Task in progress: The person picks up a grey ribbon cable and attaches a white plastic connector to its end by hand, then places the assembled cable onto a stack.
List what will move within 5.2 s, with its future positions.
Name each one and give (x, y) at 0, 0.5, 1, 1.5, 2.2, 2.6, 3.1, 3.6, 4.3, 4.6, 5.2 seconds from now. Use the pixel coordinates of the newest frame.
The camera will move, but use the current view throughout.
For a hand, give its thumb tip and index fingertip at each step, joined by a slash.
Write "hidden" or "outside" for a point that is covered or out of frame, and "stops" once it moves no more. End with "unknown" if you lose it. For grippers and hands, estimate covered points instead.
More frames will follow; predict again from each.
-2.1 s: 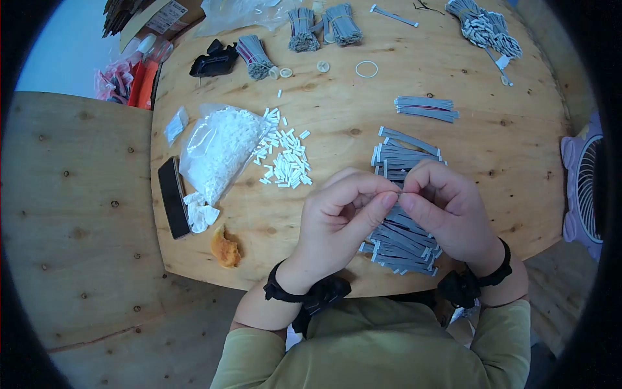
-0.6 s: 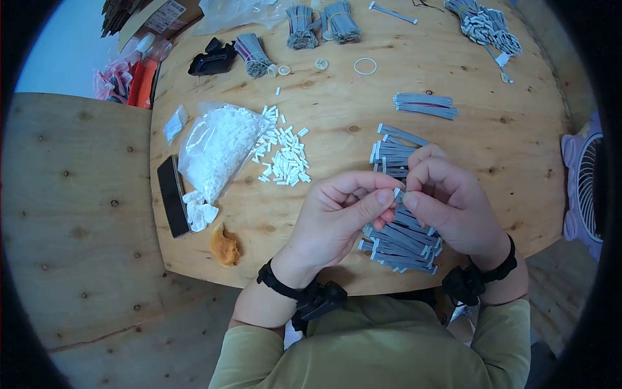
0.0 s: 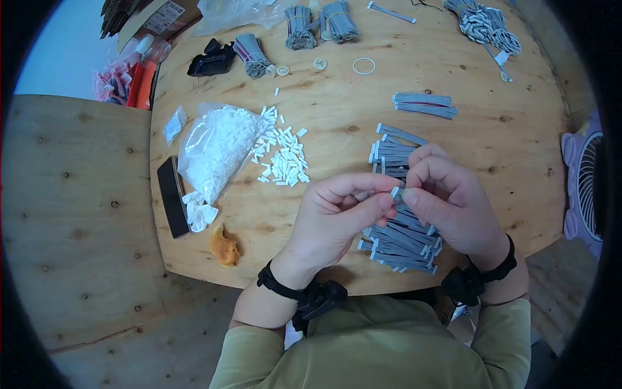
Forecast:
grey ribbon cable: (401, 195) (402, 196) (403, 196) (402, 197) (403, 196) (400, 195) (427, 175) (460, 165) (437, 168) (430, 168) (421, 172)
left hand: (385, 204)/(392, 181) (383, 199)/(392, 182) (385, 201)/(393, 181) (386, 202)/(392, 180) (387, 203)/(395, 185) (386, 202)/(394, 183) (373, 183)/(370, 179) (299, 135)/(293, 131) (299, 137)/(295, 135) (300, 138)/(296, 138) (305, 147)/(300, 144)
right hand: (412, 197)/(416, 198) (412, 200)/(417, 198) (412, 200)/(418, 199) (411, 200)/(417, 200) (411, 197)/(415, 199) (410, 196)/(412, 198) (438, 178)/(439, 171) (454, 176)/(458, 165) (436, 172)/(427, 160) (430, 174)/(421, 163) (421, 179)/(409, 169)

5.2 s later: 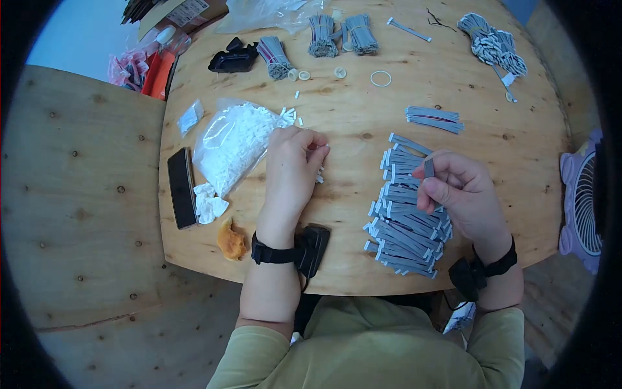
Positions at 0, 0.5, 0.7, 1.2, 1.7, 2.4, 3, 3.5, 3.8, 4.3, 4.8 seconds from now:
grey ribbon cable: (430, 177) (428, 175) (424, 176) (414, 190) (414, 189) (413, 189) (423, 188) (417, 198) (417, 200) (416, 199) (413, 193)
small white plastic connector: hidden (327, 141) (339, 138) hidden hidden hidden (405, 195) (408, 198) (408, 201) (409, 198) (407, 191)
left hand: (323, 149)/(319, 145) (321, 139)/(316, 136) (338, 142)/(336, 142) (395, 182)/(401, 180) (399, 190)/(405, 186) (399, 189)/(404, 184) (396, 189)/(403, 178) (398, 196)/(408, 185) (399, 198)/(408, 189) (400, 206)/(408, 188) (399, 201)/(404, 182)
right hand: (430, 183)/(420, 174) (428, 183)/(417, 175) (429, 183)/(419, 176) (423, 197)/(420, 193) (421, 197)/(420, 195) (420, 195)/(419, 191) (427, 195)/(426, 195) (421, 204)/(423, 204) (422, 206)/(422, 205) (422, 202)/(423, 205) (418, 198)/(417, 200)

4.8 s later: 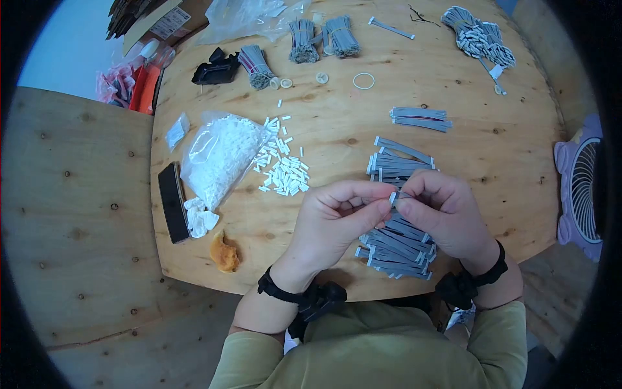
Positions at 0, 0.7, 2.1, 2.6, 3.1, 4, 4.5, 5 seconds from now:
grey ribbon cable: (398, 199) (398, 201) (400, 206) (401, 206) (402, 205) (399, 204) (407, 189) hidden
right hand: (404, 205)/(403, 206) (402, 208)/(400, 208) (410, 206)/(416, 208) unknown

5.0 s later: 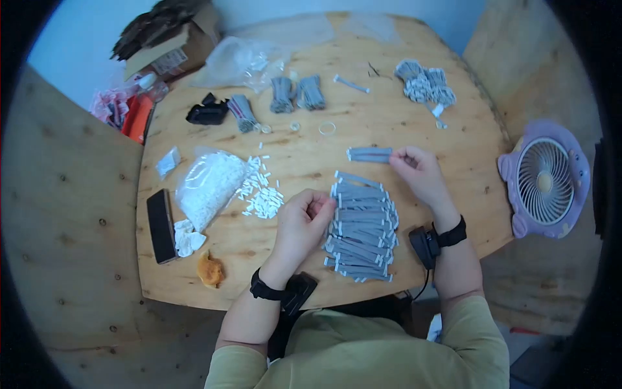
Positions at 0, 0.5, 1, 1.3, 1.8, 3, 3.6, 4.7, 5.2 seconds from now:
grey ribbon cable: hidden hidden (367, 156) (372, 165) (375, 160) (383, 206) (387, 206) stops
small white plastic connector: hidden hidden hidden hidden (352, 154) hidden hidden hidden (374, 194)
left hand: (329, 203)/(325, 205) (256, 179)/(258, 182) (265, 186)/(262, 185) (274, 184)/(271, 185) (346, 162)/(350, 136) (366, 207)/(373, 196) (363, 198)/(370, 197) (362, 193)/(367, 190) (361, 197)/(370, 182)
right hand: (393, 162)/(393, 163) (367, 163)/(369, 158) (375, 159)/(379, 156) (371, 161)/(368, 155) (389, 170)/(385, 159) (401, 217)/(395, 207) (402, 213)/(397, 204) (405, 215)/(396, 198) (405, 215)/(393, 207)

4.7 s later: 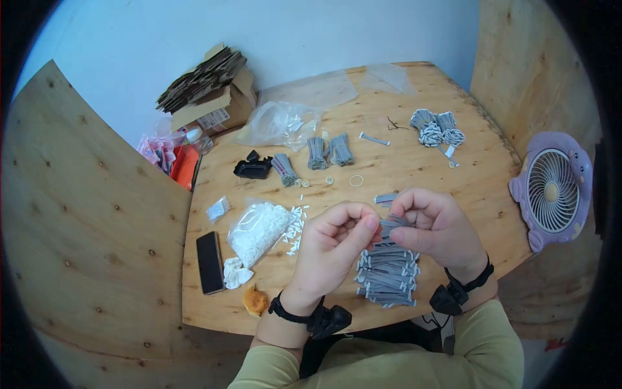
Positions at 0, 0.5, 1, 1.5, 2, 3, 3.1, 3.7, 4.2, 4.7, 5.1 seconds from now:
grey ribbon cable: (392, 224) (392, 226) (392, 229) (392, 229) (390, 225) (383, 225) (381, 227) (379, 229) (381, 224) (381, 227) (383, 222)
small white plastic connector: hidden (380, 220) (385, 226) (385, 227) (384, 223) (375, 224) (375, 227) (371, 231) (374, 226) (376, 221) (378, 218)

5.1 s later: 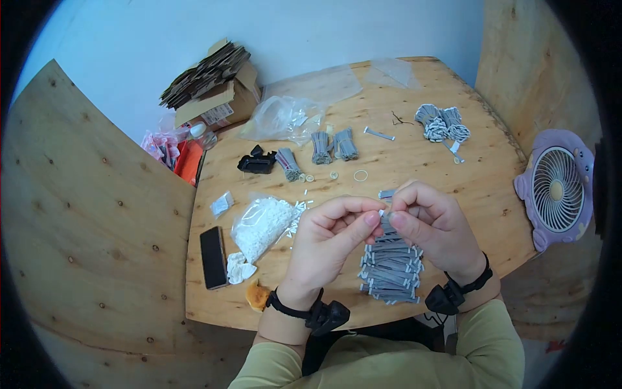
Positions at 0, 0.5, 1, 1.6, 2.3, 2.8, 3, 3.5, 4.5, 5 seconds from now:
grey ribbon cable: (387, 218) (391, 223) (393, 224) (394, 223) (395, 222) (396, 223) (395, 223) (394, 225) (408, 199) (391, 205)
small white plastic connector: (381, 213) (386, 219) (388, 219) (390, 219) (391, 218) (392, 219) (392, 219) (391, 221) (414, 228) hidden
left hand: (373, 218)/(379, 204) (375, 218)/(383, 209) (379, 220)/(386, 209) (380, 222)/(388, 209) (379, 222)/(387, 209) (381, 227)/(388, 209) (381, 230)/(388, 210) (381, 230)/(387, 213) (404, 231)/(401, 226) (372, 209)/(375, 206)
right hand: (400, 219)/(399, 220) (400, 227)/(403, 227) (403, 227)/(406, 226) (404, 228)/(407, 225) (405, 228)/(406, 225) (406, 222)/(410, 223) (405, 224)/(408, 223) (402, 224)/(403, 226) (409, 181)/(404, 179) (397, 212)/(396, 212)

